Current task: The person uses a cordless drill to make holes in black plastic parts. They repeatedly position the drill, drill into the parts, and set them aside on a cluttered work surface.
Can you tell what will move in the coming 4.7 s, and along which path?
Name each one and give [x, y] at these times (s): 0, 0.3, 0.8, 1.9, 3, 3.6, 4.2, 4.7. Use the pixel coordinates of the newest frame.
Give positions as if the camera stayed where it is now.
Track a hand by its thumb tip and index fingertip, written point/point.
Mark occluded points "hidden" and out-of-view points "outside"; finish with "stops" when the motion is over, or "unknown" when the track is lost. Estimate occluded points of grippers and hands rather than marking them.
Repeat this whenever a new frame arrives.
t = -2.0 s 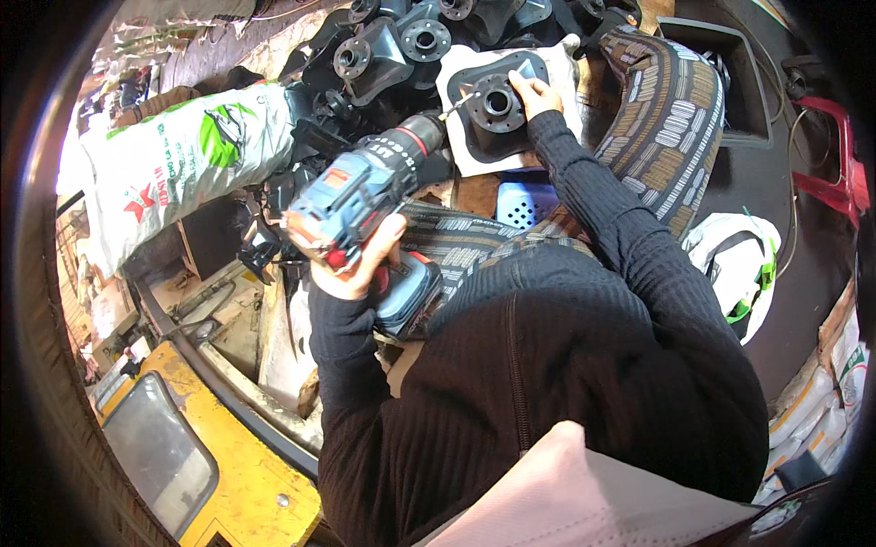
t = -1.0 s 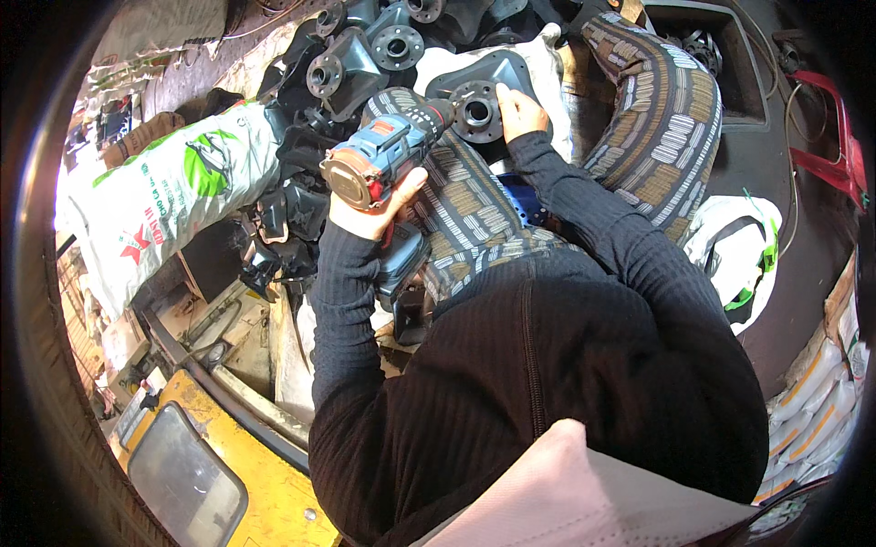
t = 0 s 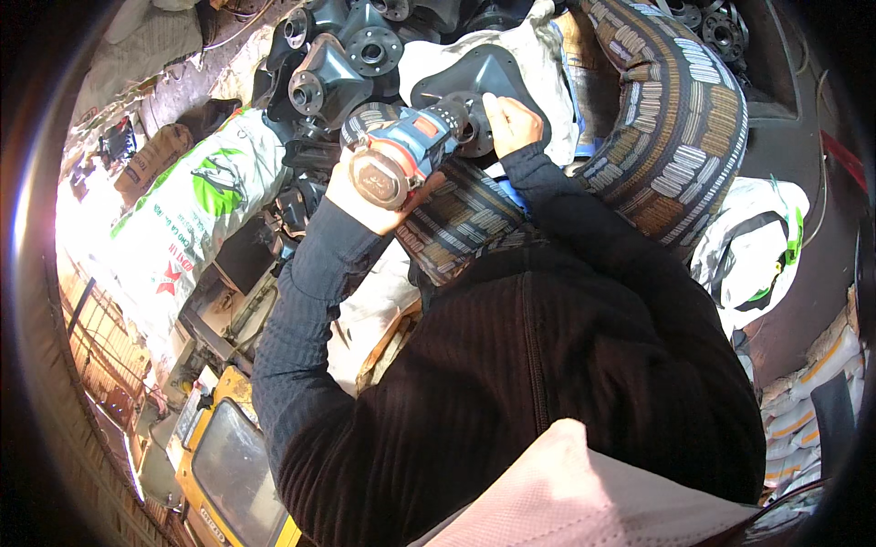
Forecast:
blue cordless drill: [404, 150] [403, 154] [406, 149] [379, 147] [393, 146] [386, 146] [411, 250] [417, 245]
left hand: [435, 184]/[425, 147] [433, 184]/[421, 142] [437, 185]/[418, 135] [387, 192]/[372, 166] [399, 184]/[401, 153] [415, 179]/[394, 133] [437, 275]/[433, 250] [441, 258]/[440, 237]
right hand: [488, 100]/[497, 116] [485, 102]/[494, 117] [489, 96]/[489, 107] [480, 91]/[482, 105] [481, 95]/[483, 110] [491, 81]/[490, 94] [510, 140]/[480, 116] [501, 134]/[487, 120]

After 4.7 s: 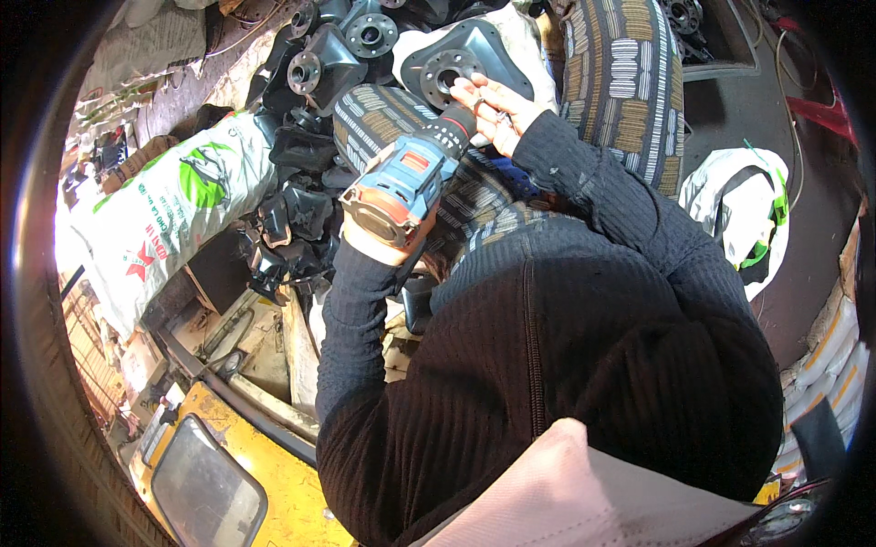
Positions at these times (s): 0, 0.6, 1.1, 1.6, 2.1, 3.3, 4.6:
blue cordless drill: [408, 181] [408, 138] [431, 101] [436, 103] [389, 137] [376, 139] [400, 135]
left hand: [433, 199]/[432, 170] [414, 178]/[410, 144] [433, 159]/[424, 119] [414, 150]/[436, 129] [411, 195]/[402, 161] [391, 179]/[394, 152] [428, 175]/[419, 131]
right hand: [490, 87]/[477, 79] [529, 88]/[512, 84] [531, 84]/[514, 78] [535, 80]/[532, 75] [502, 92]/[487, 91] [481, 95]/[485, 107] [479, 93]/[485, 103]

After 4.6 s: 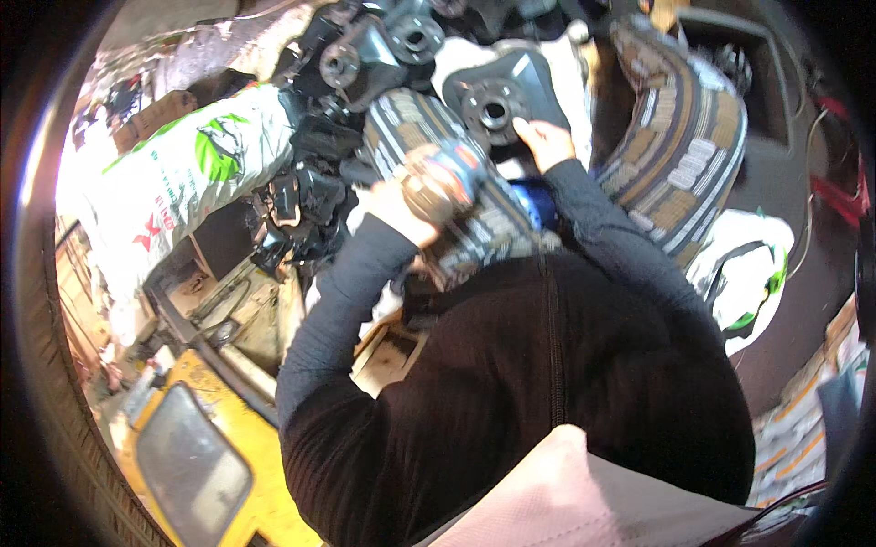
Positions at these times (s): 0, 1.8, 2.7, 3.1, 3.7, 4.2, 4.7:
blue cordless drill: [441, 182] [465, 227] [465, 227] [497, 208] [499, 193] [463, 190] [404, 193]
black plastic housing with flange: [501, 98] hidden [406, 39] stops
black plastic square housing: hidden [407, 110] [517, 104] stops
black round flange with holes: hidden hidden [728, 69] [574, 72] [517, 104] [513, 103] [511, 111]
left hand: [454, 206]/[452, 161] [333, 145]/[328, 119] [482, 134]/[476, 113] [457, 242]/[469, 212] [481, 239]/[470, 193] [460, 239]/[446, 211] [414, 261]/[397, 224]
right hand: [515, 124]/[518, 132] [761, 59]/[739, 25] [716, 92]/[716, 90] [603, 66]/[603, 47] [529, 89]/[535, 78] [529, 93]/[539, 83] [545, 87]/[528, 79]

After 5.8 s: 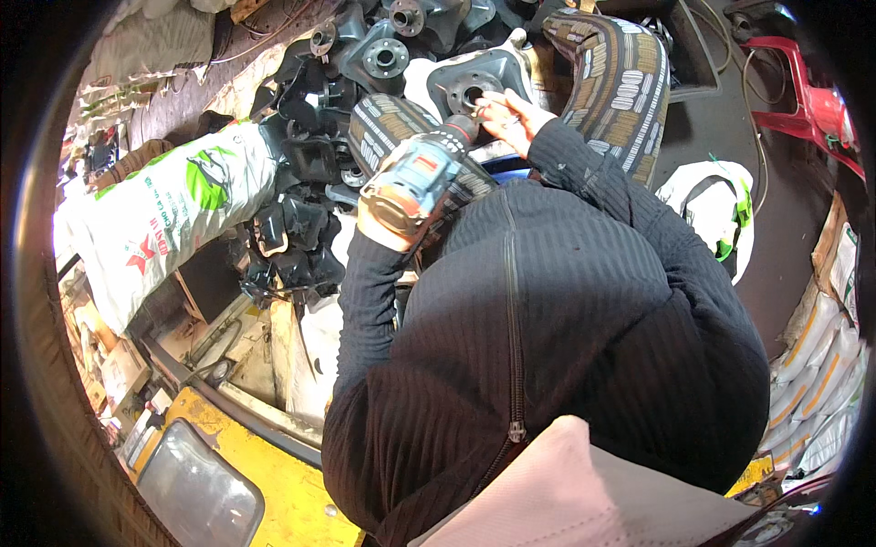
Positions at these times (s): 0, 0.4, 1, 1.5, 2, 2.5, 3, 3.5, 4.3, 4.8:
blue cordless drill: [415, 178] [396, 141] [390, 115] [389, 105] [397, 111] [409, 96] [437, 179] [441, 176] [433, 165] [439, 138]
left hand: [445, 195]/[434, 155] [421, 161]/[400, 130] [415, 137]/[398, 102] [413, 128]/[402, 95] [409, 126]/[408, 100] [425, 128]/[412, 88] [462, 202]/[456, 169] [465, 201]/[462, 155] [451, 185]/[439, 146] [450, 162]/[439, 129]
right hand: [506, 96]/[487, 98] [488, 83]/[494, 93] [479, 82]/[487, 90] [478, 90]/[489, 96] [483, 102]/[497, 107] [484, 101]/[498, 106] [529, 110]/[514, 98] [510, 119]/[501, 98] [517, 109]/[510, 107] [488, 89]/[494, 84]

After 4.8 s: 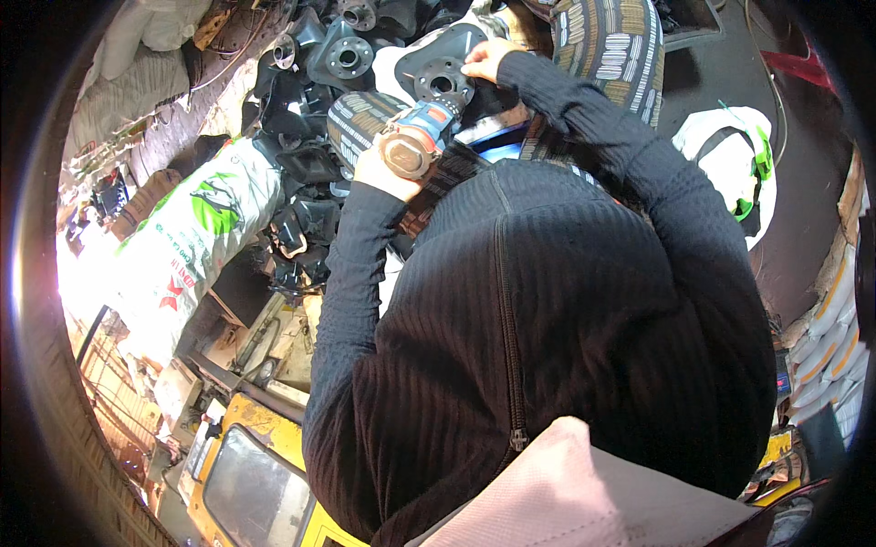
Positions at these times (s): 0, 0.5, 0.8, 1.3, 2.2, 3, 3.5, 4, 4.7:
blue cordless drill: [418, 137] [418, 145] [413, 142] [405, 140] [413, 120] [419, 127] [408, 172] [415, 170] [393, 98]
left hand: [431, 162]/[414, 130] [434, 165]/[408, 134] [433, 165]/[406, 133] [430, 166]/[402, 131] [422, 150]/[403, 116] [432, 158]/[416, 120] [437, 190]/[427, 157] [441, 186]/[430, 148] [413, 122]/[399, 87]
right hand: [460, 72]/[467, 64] [459, 66]/[458, 52] [456, 64]/[451, 49] [465, 99]/[459, 90] [449, 69]/[453, 59] [444, 72]/[454, 61] [494, 51]/[472, 49] [476, 70]/[461, 57] [491, 79]/[484, 81]

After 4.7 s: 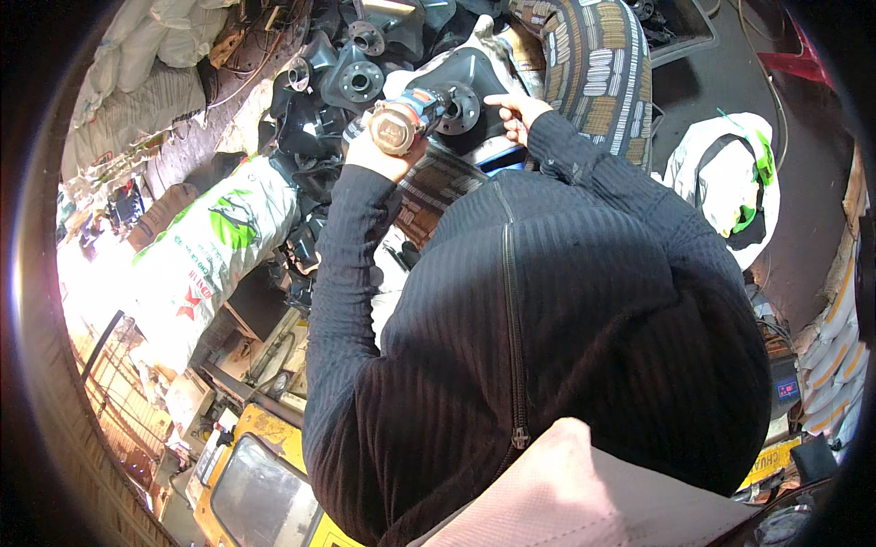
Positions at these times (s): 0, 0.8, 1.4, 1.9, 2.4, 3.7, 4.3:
blue cordless drill: [402, 122] [395, 130] [415, 159] [419, 177] [401, 181] [436, 169] [479, 192]
black round flange with holes: [453, 108] [453, 108] [453, 108] [453, 108] [453, 108] [453, 108] [465, 87]
left hand: [421, 144]/[408, 111] [412, 135]/[410, 120] [428, 201]/[411, 168] [430, 234]/[418, 200] [418, 225]/[403, 194] [444, 192]/[440, 162] [460, 226]/[448, 190]
right hand: [495, 101]/[488, 103] [404, 120]/[394, 88] [498, 102]/[483, 72] [502, 148]/[448, 113] [495, 91]/[480, 88] [417, 187]/[400, 176] [480, 87]/[488, 87]

